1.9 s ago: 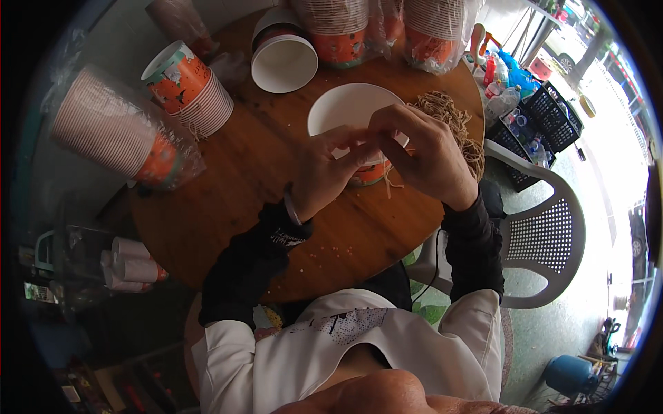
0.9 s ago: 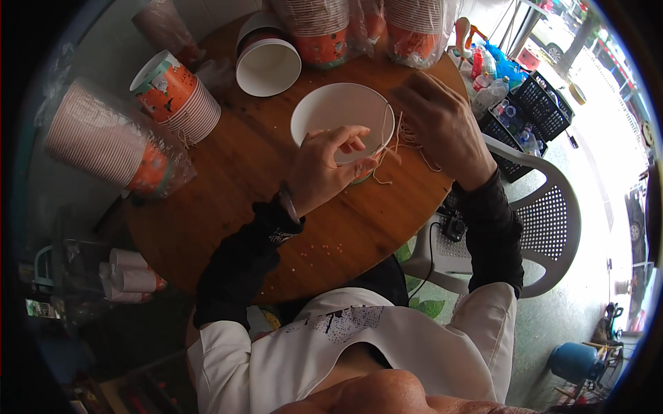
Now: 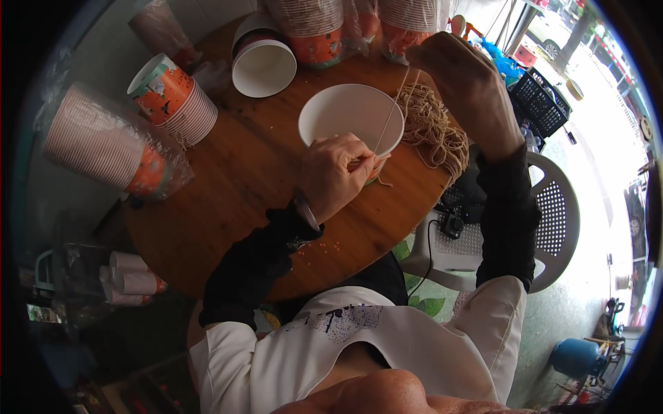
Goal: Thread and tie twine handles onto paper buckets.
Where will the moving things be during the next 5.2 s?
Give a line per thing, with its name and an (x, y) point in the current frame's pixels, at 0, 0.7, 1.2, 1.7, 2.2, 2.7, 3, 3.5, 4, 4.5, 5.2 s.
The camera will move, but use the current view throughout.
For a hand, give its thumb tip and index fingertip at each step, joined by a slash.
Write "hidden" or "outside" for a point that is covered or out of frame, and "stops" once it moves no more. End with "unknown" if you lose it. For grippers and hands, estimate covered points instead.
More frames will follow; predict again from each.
orange paper bucket with white interior: (351, 129) (297, 182) (279, 178) (279, 178) (279, 178) (279, 178) (281, 174) (281, 159) (272, 156) stops
short length of tan twine: (397, 98) (383, 120) (342, 168) (331, 165) (313, 188) (325, 184) (330, 173) (324, 132) (313, 134) stops
left hand: (370, 156)/(364, 158) (241, 200)/(244, 199) (254, 181)/(272, 183) (302, 169)/(324, 195) (307, 178)/(295, 180) (322, 181)/(311, 182) (325, 171)/(315, 167) (299, 197)/(299, 183) (286, 189)/(294, 168) stops
right hand: (429, 72)/(411, 57) (407, 109)/(399, 102) (367, 135)/(362, 142) (358, 140)/(353, 146) (328, 171)/(317, 170) (331, 187)/(331, 183) (337, 171)/(336, 171) (366, 122)/(361, 123) (353, 167)/(345, 167) (348, 169)/(341, 170) (346, 169)/(342, 173)

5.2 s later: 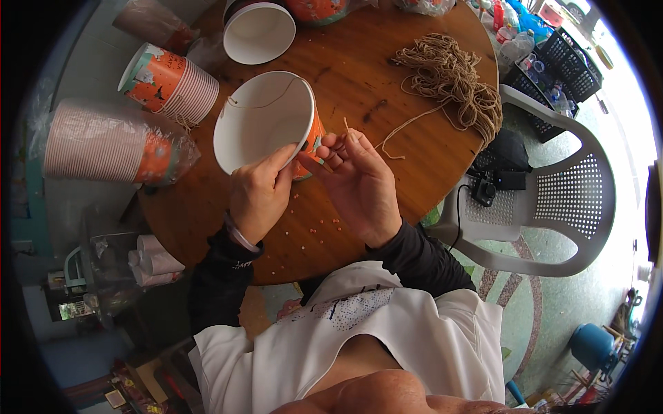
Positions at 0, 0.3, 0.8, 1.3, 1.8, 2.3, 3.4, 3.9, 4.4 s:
orange paper bucket with white interior: (270, 126) (270, 125) (270, 124) (269, 123) (276, 116) (278, 117) (284, 117) stops
short length of tan twine: (310, 95) (310, 93) (311, 90) (310, 90) (318, 84) (322, 85) (323, 129) (330, 122) (312, 135)
left hand: (292, 159)/(298, 141) (296, 157)/(297, 141) (297, 156)/(292, 146) (295, 155)/(295, 117) (302, 148)/(302, 110) (306, 146)/(311, 106) (308, 152)/(314, 113) (310, 153)/(318, 100) (304, 152)/(316, 97)
right hand: (355, 136)/(349, 141) (354, 135)/(347, 137) (352, 141)/(345, 145) (350, 140)/(341, 142) (357, 137)/(350, 137) (369, 134)/(361, 136) (350, 138)/(346, 137) (366, 133)/(361, 133) (335, 155)/(334, 150)

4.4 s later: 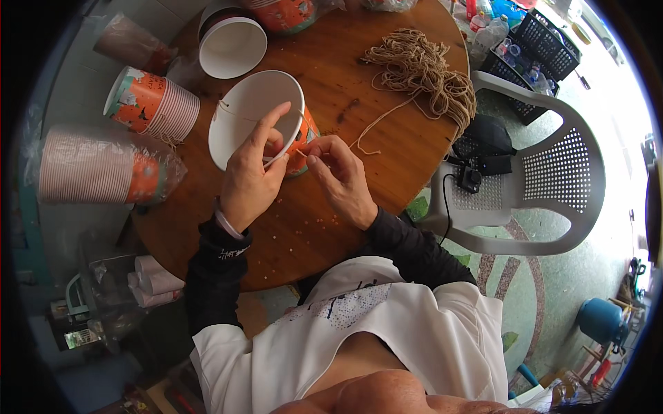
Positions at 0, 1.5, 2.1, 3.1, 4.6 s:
orange paper bucket with white interior: (263, 123) (261, 128) (267, 135) stops
short length of tan twine: (288, 140) (264, 123) (258, 130) (263, 130) (259, 136)
left hand: (281, 157)/(287, 104) (291, 159)/(287, 148) (285, 161)/(281, 154) (301, 187)/(288, 159) (287, 163)/(282, 154)
right hand: (312, 157)/(311, 152) (297, 133)/(289, 124) (293, 163)/(290, 156) (311, 178)/(294, 158) (289, 147)/(287, 139)

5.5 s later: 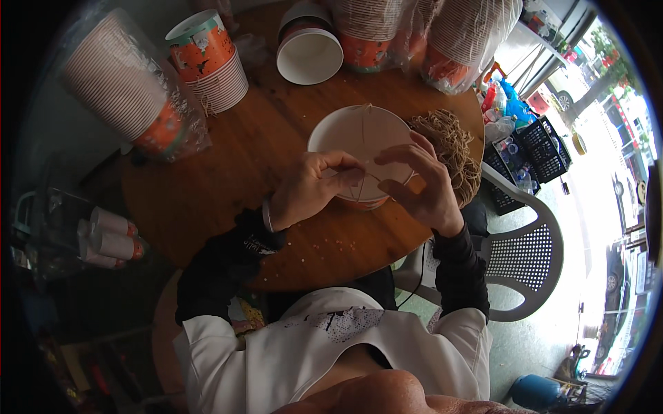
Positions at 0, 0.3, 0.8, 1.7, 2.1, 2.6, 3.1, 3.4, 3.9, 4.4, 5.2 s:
orange paper bucket with white interior: (362, 156) (364, 155) (354, 157) (353, 161) (356, 163) (363, 167) (367, 166) (367, 165) (366, 163) (372, 170) (362, 150)
short length of tan twine: (365, 153) (366, 153) (359, 155) (369, 156) (368, 160) (370, 163) (369, 162) (373, 159) (380, 156) (391, 164) (415, 147)
left hand: (362, 174)/(366, 173) (367, 177)/(369, 174) (353, 167)/(350, 168) (346, 173)/(352, 173) (345, 174)/(346, 169) (342, 180)/(348, 173) (353, 172)/(358, 178) (362, 185)/(360, 180) (354, 194)/(356, 186) (372, 186)/(372, 179) (354, 202)/(356, 200)
right hand: (390, 183)/(385, 164) (385, 178)/(389, 169) (394, 185)/(392, 178) (363, 182)/(364, 173) (360, 186)/(363, 181) (366, 182)/(369, 177) (362, 185)/(364, 173) (371, 176)/(372, 172) (384, 163)/(383, 157) (388, 190)/(386, 176) (431, 148)/(432, 139)

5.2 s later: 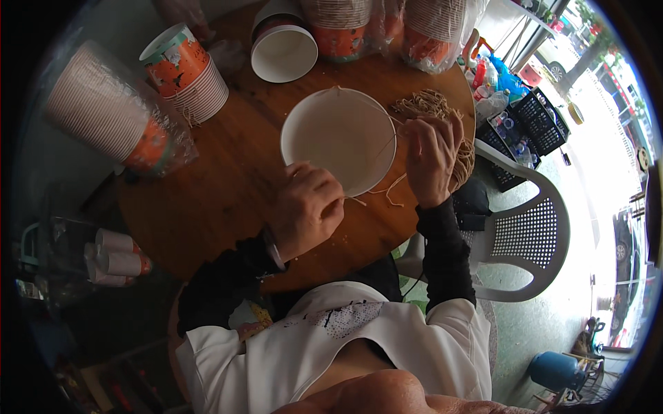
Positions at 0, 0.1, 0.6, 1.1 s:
orange paper bucket with white interior: (339, 143) (338, 136) (317, 109) (269, 108)
short length of tan twine: (395, 132) (393, 131) (356, 122) (288, 127)
left hand: (337, 197)/(337, 195) (334, 194)/(335, 193) (291, 154)/(298, 146) (246, 134)/(250, 124)
right hand: (412, 132)/(412, 122) (410, 139)/(407, 127) (381, 141)/(373, 121) (317, 144)/(303, 123)

